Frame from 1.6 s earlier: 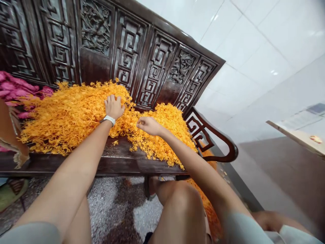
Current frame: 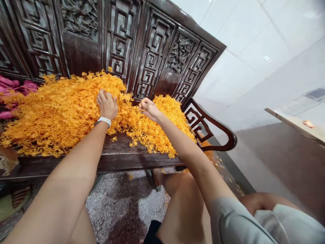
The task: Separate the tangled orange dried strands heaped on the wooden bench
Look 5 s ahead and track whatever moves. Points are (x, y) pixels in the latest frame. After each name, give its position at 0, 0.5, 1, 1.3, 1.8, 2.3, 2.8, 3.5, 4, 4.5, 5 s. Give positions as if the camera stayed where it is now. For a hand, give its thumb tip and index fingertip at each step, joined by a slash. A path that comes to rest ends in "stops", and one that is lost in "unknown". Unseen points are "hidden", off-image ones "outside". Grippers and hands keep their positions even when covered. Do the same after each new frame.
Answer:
orange dried branching sprig: hidden hidden hidden (126, 92) (126, 95) (126, 108) (145, 114) (186, 85) (215, 93) (219, 91) (172, 109)
left hand: (114, 98)/(111, 95) (119, 99)/(116, 97) (115, 99)/(115, 97) (118, 98)/(114, 95) (114, 100)/(110, 93) (111, 99)/(108, 91) (112, 99)/(108, 91) (113, 99)/(109, 93) (118, 95)/(112, 94) (167, 95)/(163, 93) (173, 108)/(167, 109)
right hand: (142, 102)/(145, 103) (141, 112)/(142, 111) unknown

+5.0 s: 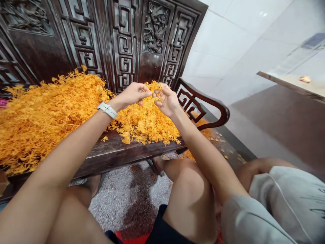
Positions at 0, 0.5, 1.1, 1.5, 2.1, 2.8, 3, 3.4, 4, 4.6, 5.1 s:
orange dried branching sprig: (154, 95) (152, 100) (129, 87) (126, 80) (144, 94) (135, 76) (150, 89) (153, 96) (128, 79) (133, 69) (130, 62)
left hand: (154, 93)/(149, 96) (151, 98)/(141, 103) (127, 85)/(126, 90) (126, 67)/(125, 71) (146, 87)/(141, 89) (140, 68)/(133, 73) (156, 86)/(149, 88) (156, 94)/(151, 95) (124, 69)/(123, 72) (123, 49)/(117, 59) (123, 43)/(119, 54)
right hand: (160, 78)/(161, 87) (156, 95)/(160, 94) (142, 118)/(143, 121) (162, 86)/(160, 90) (152, 101)/(154, 107) (154, 92)/(154, 93) (150, 91)/(151, 98) (152, 94)/(155, 102) (159, 92)/(151, 101) (136, 145)/(139, 145) (146, 104)/(147, 106)

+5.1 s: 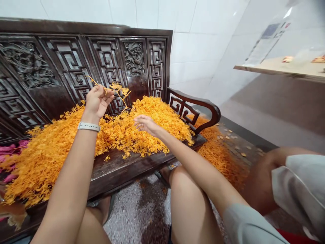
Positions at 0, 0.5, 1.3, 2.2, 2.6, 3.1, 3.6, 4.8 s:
orange dried branching sprig: (113, 91) (123, 100) (135, 104) (138, 106) (133, 101) (141, 110) (137, 103) (126, 95)
left hand: (104, 80)/(102, 88) (112, 85)/(115, 90) (140, 101)/(135, 106) (140, 108)/(139, 101) (139, 101)/(136, 101) (148, 109)/(140, 111) (141, 105)/(137, 102) (128, 85)/(129, 93)
right hand: (134, 120)/(136, 121) (145, 104)/(144, 109) (137, 107)/(142, 107) (141, 107)/(144, 106) (144, 101)/(141, 109) (143, 101)/(144, 110) (141, 91)/(144, 100) (150, 103)/(148, 104)

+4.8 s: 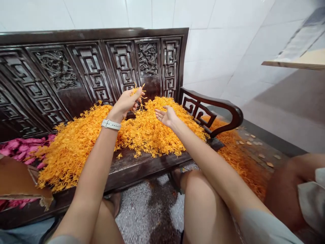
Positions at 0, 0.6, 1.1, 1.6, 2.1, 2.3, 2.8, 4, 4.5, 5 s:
orange dried branching sprig: (139, 98) (152, 93) (157, 94) (166, 101) (162, 94) (158, 95) (154, 98) (168, 109) (183, 101) (175, 101)
left hand: (142, 87)/(142, 95) (153, 94)/(149, 95) (159, 98)/(153, 103) (155, 113)/(154, 113) (156, 100)/(153, 105) (157, 93)/(155, 97) (153, 89)/(146, 104) (136, 82)/(134, 87) (148, 105)/(146, 107) (160, 113)/(159, 111)
right hand: (162, 105)/(159, 106) (152, 104)/(154, 108) (159, 100)/(162, 103) (166, 99)/(169, 100) (160, 99)/(159, 102) (157, 101)/(156, 104) (149, 101)/(152, 108) (163, 97)/(166, 101) (182, 90)/(176, 92) (191, 89)/(168, 98)

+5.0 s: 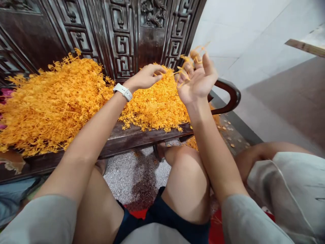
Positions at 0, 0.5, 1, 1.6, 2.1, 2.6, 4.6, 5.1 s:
orange dried branching sprig: (187, 64) (200, 59) (162, 43) (152, 38) (115, 50) (124, 50) (171, 70) (171, 73)
left hand: (162, 80)/(162, 77) (180, 104)/(183, 95) (155, 70)/(152, 71) (161, 68)/(159, 68) (132, 68)/(132, 68) (147, 67)/(145, 64) (173, 84)/(165, 88) (173, 81)/(166, 86)
right hand: (216, 46)/(179, 57) (209, 53)/(203, 43) (181, 64)/(174, 70) unknown

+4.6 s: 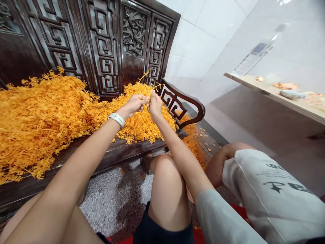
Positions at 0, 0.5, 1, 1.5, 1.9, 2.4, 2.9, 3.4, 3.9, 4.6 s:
orange dried branching sprig: (149, 89) (150, 91) (151, 93) (138, 84) (154, 97) (121, 64) (116, 67) (149, 94) (147, 89) (147, 87)
left hand: (152, 100)/(146, 103) (152, 98)/(146, 101) (154, 98)/(147, 102) (145, 95)/(142, 96) (141, 109)/(139, 103) (128, 70)/(125, 78) (124, 73)/(125, 75) (144, 93)/(141, 94) (145, 94)/(143, 93) (146, 89)/(143, 89)

